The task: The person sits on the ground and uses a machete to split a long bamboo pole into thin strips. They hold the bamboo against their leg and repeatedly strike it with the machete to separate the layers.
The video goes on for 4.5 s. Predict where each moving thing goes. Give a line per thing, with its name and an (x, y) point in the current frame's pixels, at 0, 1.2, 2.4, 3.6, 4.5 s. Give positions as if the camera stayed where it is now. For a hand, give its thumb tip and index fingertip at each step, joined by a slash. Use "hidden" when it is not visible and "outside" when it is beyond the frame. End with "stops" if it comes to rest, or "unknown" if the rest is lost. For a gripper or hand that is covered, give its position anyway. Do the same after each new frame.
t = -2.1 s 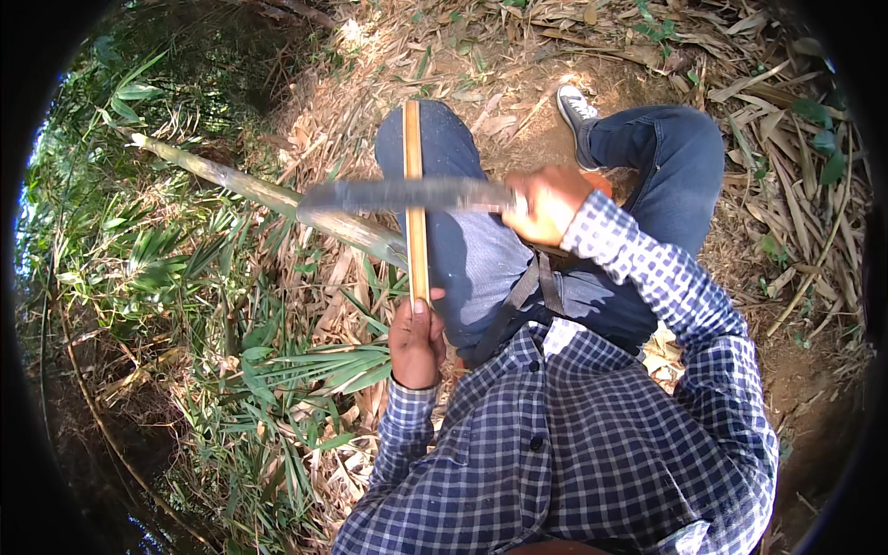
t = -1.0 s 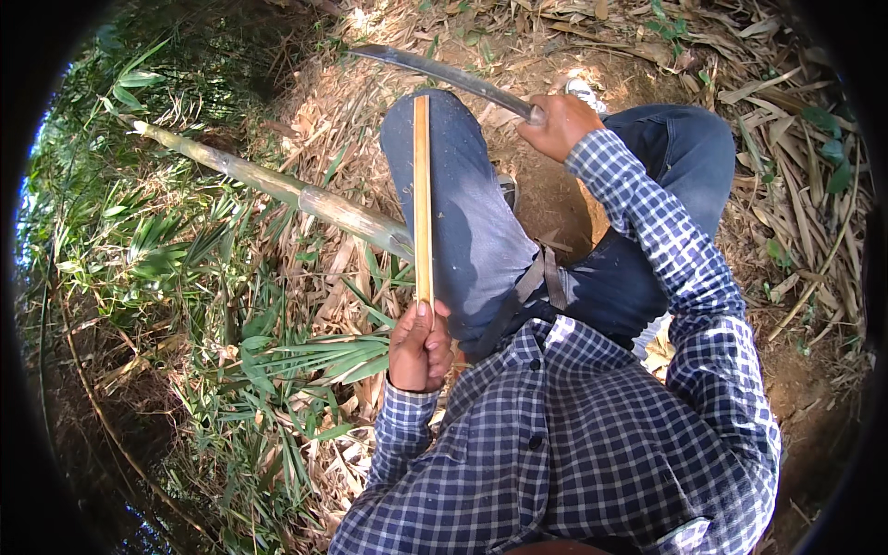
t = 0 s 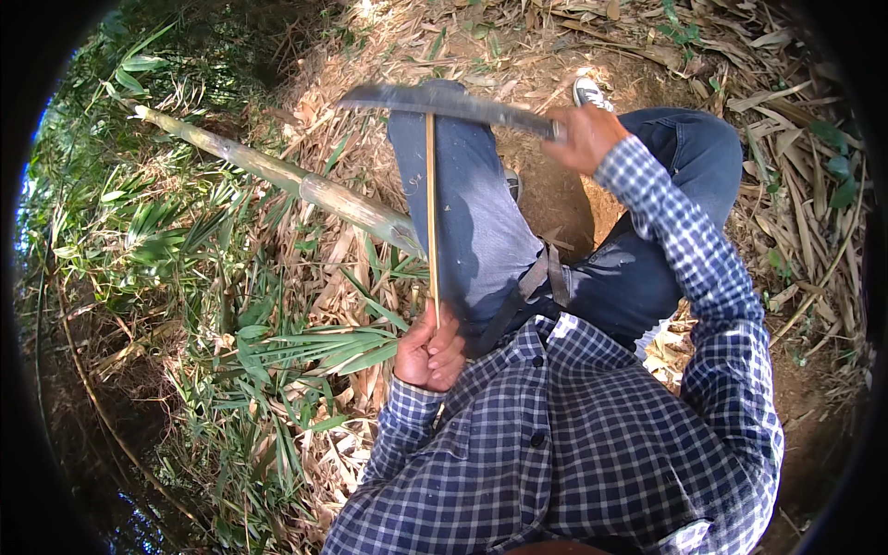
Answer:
machete with orange handle: (472, 108) (490, 72) (480, 79) (453, 99) (501, 85)
thin yellow bamboo strip: (431, 212) (437, 207) (444, 205) (481, 205) (458, 82)
left hand: (421, 304)/(441, 316) (429, 296)/(447, 317) (435, 298)/(458, 319) (428, 280)/(430, 300) (484, 202)/(481, 173)
right hand: (549, 146)/(550, 129) (556, 129)/(559, 112) (551, 131)/(553, 113) (532, 159)/(526, 118) (523, 187)/(520, 196)

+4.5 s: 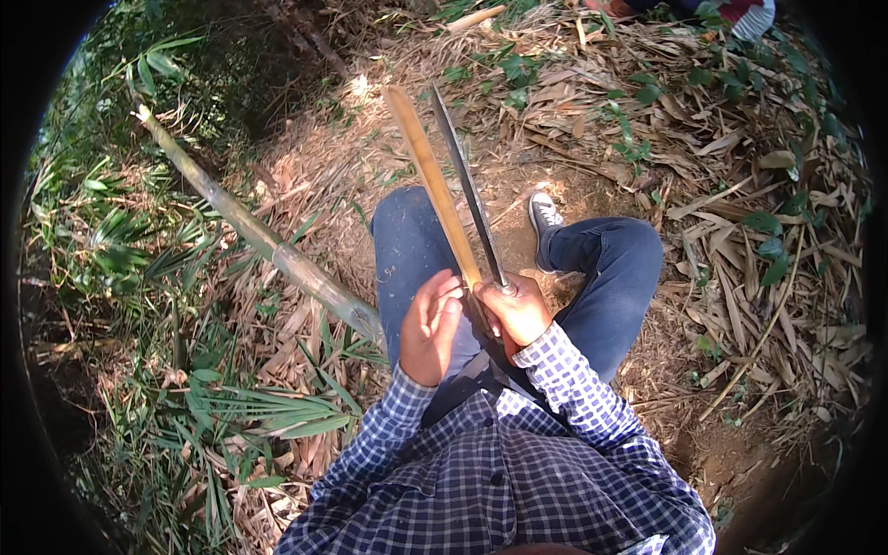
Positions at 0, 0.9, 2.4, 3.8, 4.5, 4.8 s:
machete with orange handle: (473, 201) (418, 312) (441, 190) (421, 293) (432, 229) (421, 237)
thin yellow bamboo strip: (440, 194) (404, 275) (401, 294) (397, 288) (403, 295) (408, 284)
left hand: (447, 297)/(446, 273) (405, 335)/(424, 347) (396, 366)/(414, 378) (398, 370)/(419, 382) (397, 384)/(415, 400) (397, 367)/(414, 366)
right hand: (478, 288)/(475, 295) (476, 315)/(483, 293) (493, 243)/(498, 232) (481, 290)/(482, 273) (484, 247)/(489, 230) (483, 269)/(487, 251)

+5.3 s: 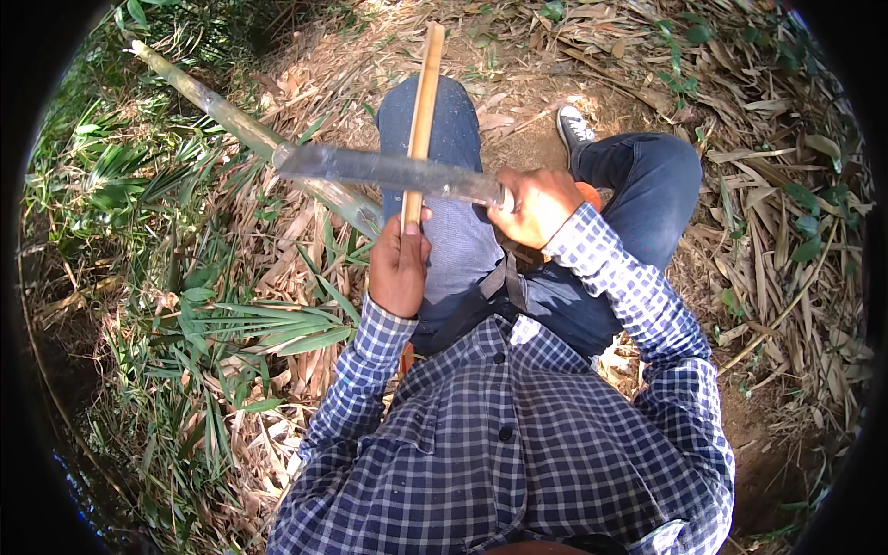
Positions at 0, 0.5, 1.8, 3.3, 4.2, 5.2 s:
machete with orange handle: (427, 176) (428, 172) (428, 150) (424, 135) (422, 216) (422, 172)
thin yellow bamboo strip: (419, 142) (414, 140) (413, 153) (415, 172) (415, 155) (414, 150)
left hand: (413, 224)/(427, 227) (403, 219)/(412, 208) (401, 241)/(415, 231) (403, 264)/(421, 254) (408, 235)/(428, 232) (407, 236)/(428, 231)
right hand: (494, 210)/(504, 185) (488, 189)/(497, 176) (494, 174)/(498, 156) (492, 153)/(500, 141) (483, 226)/(490, 204) (486, 190)/(492, 176)

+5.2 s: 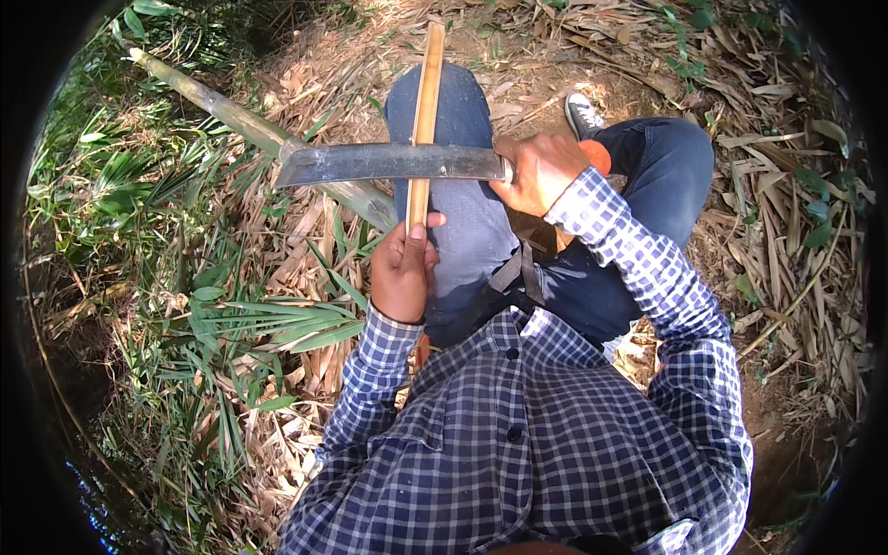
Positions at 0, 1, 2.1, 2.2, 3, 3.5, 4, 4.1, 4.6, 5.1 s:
machete with orange handle: (433, 161) (441, 182) (438, 145) (438, 163) (442, 121) (448, 86) (458, 76) (452, 80) (464, 79) (453, 195)
thin yellow bamboo strip: (423, 139) (431, 152) (426, 162) (424, 164) (424, 168) (428, 166) (431, 169) (429, 170) (424, 147) (430, 145)
left hand: (419, 226)/(441, 221) (422, 240)/(442, 236) (419, 256)/(437, 251) (419, 259)/(437, 254) (421, 265)/(438, 260) (424, 263)/(441, 259) (426, 265)/(444, 265) (425, 263)/(443, 264) (421, 238)/(443, 244) (430, 234)/(448, 246)
right hand: (499, 178)/(504, 164) (503, 180)/(506, 162) (504, 166)/(505, 147) (503, 173)/(503, 152) (507, 141)/(508, 126) (510, 113)/(510, 100) (517, 102)/(519, 91) (517, 102)/(517, 94) (536, 131)/(541, 114) (519, 200)/(524, 183)

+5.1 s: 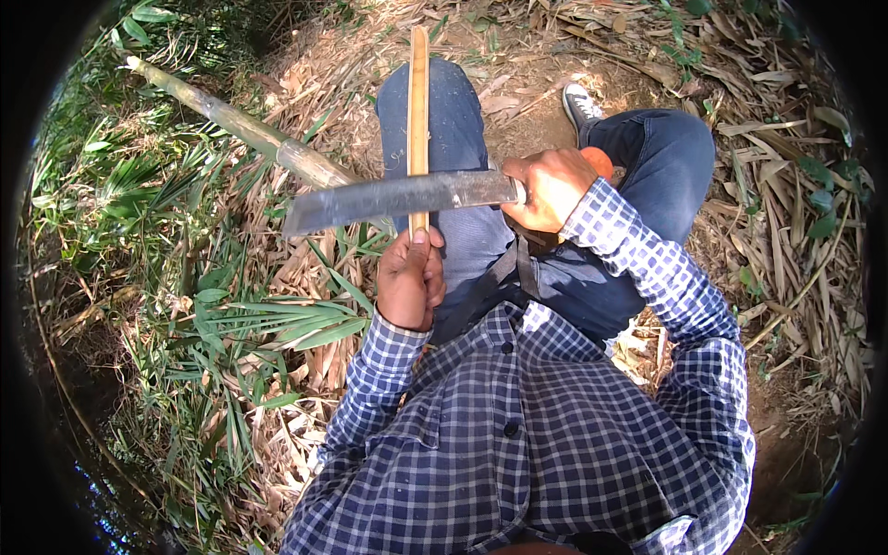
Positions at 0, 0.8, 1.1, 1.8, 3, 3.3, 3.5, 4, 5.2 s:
machete with orange handle: (444, 191) (453, 130) (438, 166) (440, 206) (444, 136) (443, 137) (444, 173) (437, 132) (450, 129)
thin yellow bamboo strip: (418, 143) (426, 153) (422, 145) (420, 147) (418, 155) (420, 160) (420, 162) (419, 165) (426, 179)
left hand: (420, 232)/(439, 243) (424, 242)/(444, 256) (422, 236)/(440, 248) (421, 234)/(440, 245) (418, 252)/(436, 264) (420, 257)/(437, 268) unknown
right hand: (510, 194)/(516, 177) (517, 162)/(518, 145) (503, 190)/(509, 173) (499, 206)/(505, 187) (516, 154)/(517, 137) (509, 156)/(517, 144) (507, 183)/(510, 165) (502, 158)/(504, 138) (515, 152)/(519, 138)

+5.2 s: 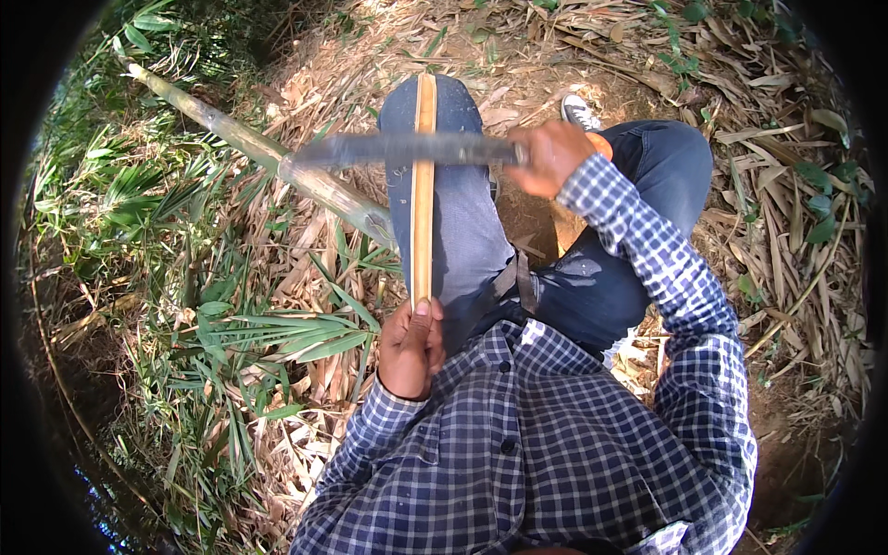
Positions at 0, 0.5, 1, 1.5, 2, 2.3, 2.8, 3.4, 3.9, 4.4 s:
machete with orange handle: (447, 147) (433, 171) (538, 81) (520, 59) (502, 60) (533, 43) (400, 70) (433, 122) (444, 136) (447, 167)
thin yellow bamboo strip: (423, 198) (419, 199) (423, 157) (419, 135) (393, 101) (500, 61) (376, 81) (432, 168) (422, 153) (428, 148)
left hand: (419, 301)/(436, 313) (419, 301)/(435, 316) (415, 249)/(431, 266) (409, 222)/(426, 251) (421, 191)/(438, 203) (503, 181)/(512, 189) (470, 200)/(452, 171) (346, 197)/(333, 179) (405, 235)/(417, 238) (422, 230)/(442, 238)
right hand: (512, 169)/(516, 154) (500, 184)/(500, 166) (542, 128)/(548, 128) (533, 129)/(546, 129) (513, 127)/(514, 130) (525, 119)/(515, 120) (483, 153)/(496, 145) (511, 170)/(518, 154) (504, 194)/(516, 173) (509, 198)/(517, 176)

